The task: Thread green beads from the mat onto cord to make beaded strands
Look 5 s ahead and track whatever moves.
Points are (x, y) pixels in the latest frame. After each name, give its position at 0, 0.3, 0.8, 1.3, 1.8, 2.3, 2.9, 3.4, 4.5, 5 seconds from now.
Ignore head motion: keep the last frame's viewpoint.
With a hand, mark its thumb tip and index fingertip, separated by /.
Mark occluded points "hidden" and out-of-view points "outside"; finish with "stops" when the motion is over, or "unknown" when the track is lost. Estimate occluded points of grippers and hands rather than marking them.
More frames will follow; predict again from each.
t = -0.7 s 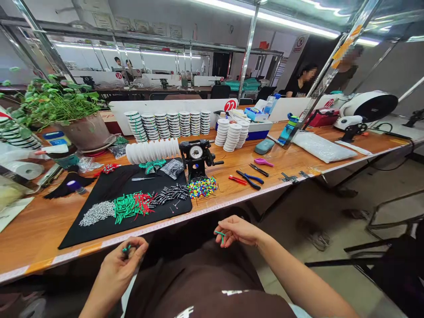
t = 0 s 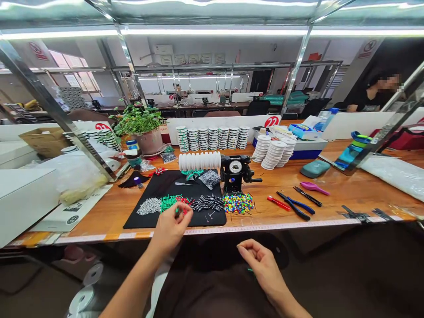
small bunch of green beads: (178, 211) (180, 220) (186, 237) (192, 258) (190, 261) (192, 264) (193, 266) (198, 280) (192, 269) (202, 282)
small black bead piece: hidden hidden (199, 192) (213, 261) (212, 263) (215, 265) (217, 267) hidden (216, 267) (216, 270)
left hand: (194, 213)/(193, 217) (206, 198)/(206, 199) (201, 193)/(202, 193) (212, 253)/(214, 261) (212, 253)/(214, 259) (216, 258)/(216, 263) (217, 258)/(217, 264) (219, 271)/(223, 274) (215, 266)/(215, 275) (207, 271)/(210, 281)
right hand: (237, 247)/(237, 255) (226, 261)/(232, 270) (224, 261)/(229, 268) (219, 269)/(226, 274) (221, 274)/(229, 279) (222, 275)/(228, 280) (218, 270)/(228, 279) (217, 269)/(212, 277) (219, 270)/(215, 268) (218, 273)/(213, 270)

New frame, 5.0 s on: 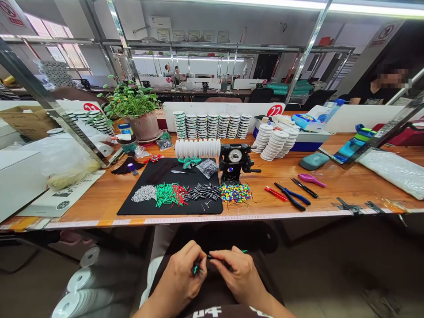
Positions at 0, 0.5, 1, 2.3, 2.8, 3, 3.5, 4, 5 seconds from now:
small bunch of green beads: (195, 268) (174, 250) (177, 244) (201, 255) (202, 256) (202, 257) (203, 259) (191, 262) (164, 237)
left hand: (201, 257)/(204, 267) (191, 251)/(187, 256) (195, 250)/(191, 255) (209, 253)/(203, 262) (210, 256)/(203, 264) (208, 259)/(201, 267) (222, 280)/(213, 262) (206, 258)/(205, 268) (185, 238)/(182, 249)
right hand: (211, 259)/(206, 257) (213, 258)/(209, 257) (210, 254)/(214, 264) (211, 247)/(204, 250) (209, 250)/(204, 256) (206, 255)/(202, 258) (208, 248)/(209, 256) (206, 252)/(206, 255) (220, 251)/(221, 251)

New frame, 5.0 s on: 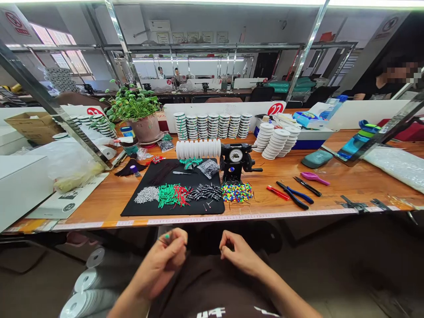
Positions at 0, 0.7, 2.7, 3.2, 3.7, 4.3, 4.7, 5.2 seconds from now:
black thread snips: (307, 185) (307, 185) (293, 168) (304, 156) (216, 192) (180, 188) (160, 183) (223, 242)
small bunch of green beads: (166, 237) (175, 184) hidden hidden hidden hidden hidden hidden
left hand: (187, 238)/(185, 248) (185, 184)/(185, 184) unknown
right hand: (223, 250)/(223, 251) (231, 240)/(224, 250) (277, 169)/(280, 168) (281, 162)/(284, 164) (215, 197)/(212, 196) (181, 192)/(179, 192) (159, 189)/(161, 190) (223, 239)/(230, 260)

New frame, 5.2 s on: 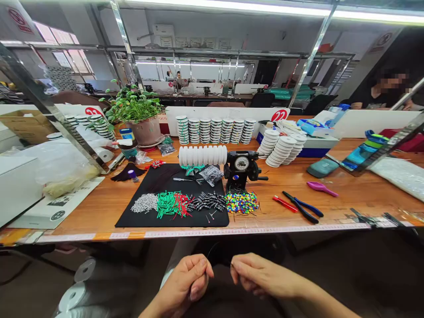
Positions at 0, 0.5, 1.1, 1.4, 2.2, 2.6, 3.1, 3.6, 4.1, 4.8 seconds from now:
black thread snips: (233, 266) (239, 264) (289, 206) (290, 208) (295, 213) stops
short black cord: hidden hidden hidden hidden hidden hidden hidden (180, 208) (226, 284) (213, 259)
left hand: (210, 259)/(212, 279) (225, 266)/(223, 287) (214, 240)/(215, 253) (226, 244)/(230, 255) (155, 179)/(154, 178) (152, 182)/(148, 179) (152, 181)/(149, 179) (184, 199)/(179, 210) (235, 275)/(229, 286) (223, 264)/(217, 263)
right hand: (232, 261)/(239, 285) (235, 259)/(239, 284) (281, 204)/(275, 198) (268, 208)/(261, 204) (230, 251)/(225, 260) (227, 257)/(222, 264) (222, 262)/(218, 270) (224, 248)/(219, 255) (226, 245)/(221, 245) (231, 268)/(233, 282)

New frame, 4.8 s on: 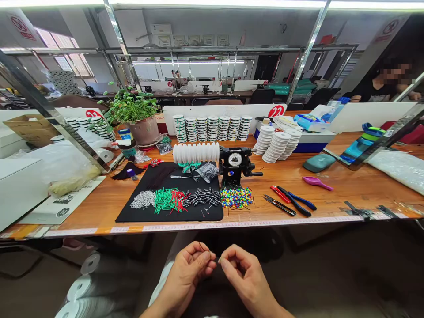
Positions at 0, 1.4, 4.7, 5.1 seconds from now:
short black cord: (204, 250) (205, 250) (213, 250) (200, 256)
left hand: (213, 254)/(209, 253) (216, 254)/(210, 253) (213, 252)/(209, 259) (213, 260)/(214, 264)
right hand: (220, 258)/(224, 271) (219, 265)/(224, 274) (221, 259)/(213, 254) (214, 261)/(214, 265)

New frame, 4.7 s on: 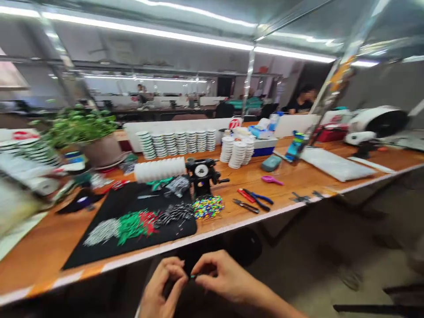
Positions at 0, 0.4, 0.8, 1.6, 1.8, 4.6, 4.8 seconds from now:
short black cord: (188, 276) (174, 287) (174, 292) (177, 291) (177, 291) (162, 281) (162, 275)
left hand: (187, 277)/(184, 287) (188, 288)/(190, 292) (190, 294)/(190, 295) (191, 296)/(191, 299) (192, 296)/(192, 300) (164, 265)/(176, 284) (164, 266)/(171, 269)
right hand: (197, 283)/(189, 280) (188, 289)/(191, 293) (190, 295)/(198, 297) (196, 296)/(201, 301) (196, 298)/(203, 300) (197, 304)/(204, 308) (198, 306)/(205, 311)

